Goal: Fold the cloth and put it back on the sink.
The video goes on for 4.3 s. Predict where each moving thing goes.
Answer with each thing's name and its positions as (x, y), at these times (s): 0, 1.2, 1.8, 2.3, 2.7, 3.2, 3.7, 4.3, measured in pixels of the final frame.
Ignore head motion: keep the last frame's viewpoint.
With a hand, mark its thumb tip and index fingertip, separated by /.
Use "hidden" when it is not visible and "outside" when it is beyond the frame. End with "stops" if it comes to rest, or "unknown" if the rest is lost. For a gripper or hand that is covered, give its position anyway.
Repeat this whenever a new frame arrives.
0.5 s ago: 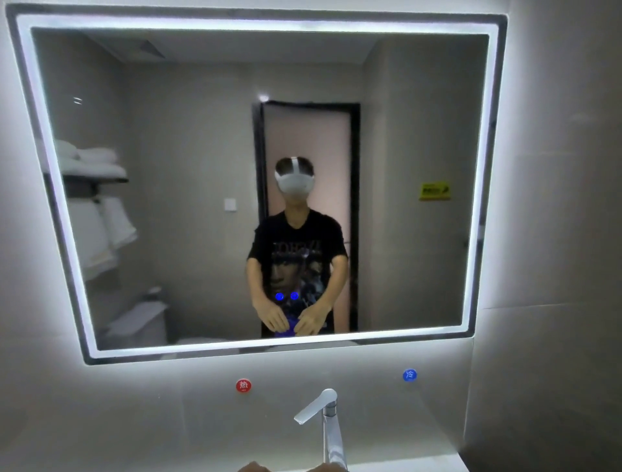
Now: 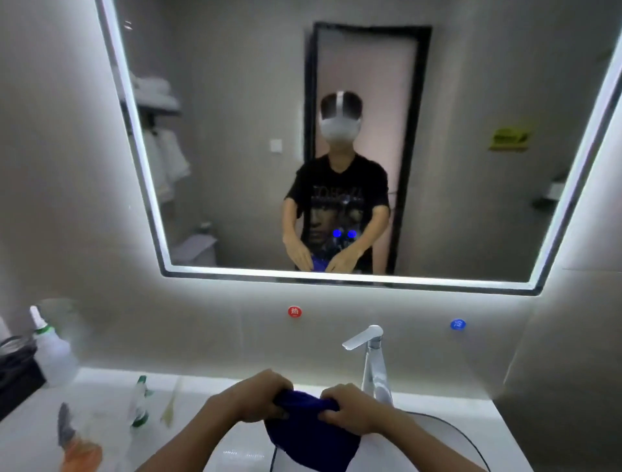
blue cloth: (313, 430) outside outside outside outside outside outside outside
clear spray bottle with green nozzle: (142, 435) (142, 435) (142, 435) (142, 435) (142, 435) (142, 435) (161, 438) (160, 438)
left hand: (284, 412)/(285, 405) outside outside outside outside/(218, 463) (158, 452)/(126, 430) (182, 454)/(174, 425) (179, 461)/(169, 414)
right hand: (321, 412)/(326, 413) outside outside outside outside/(242, 458) outside outside/(233, 462) outside/(230, 459)

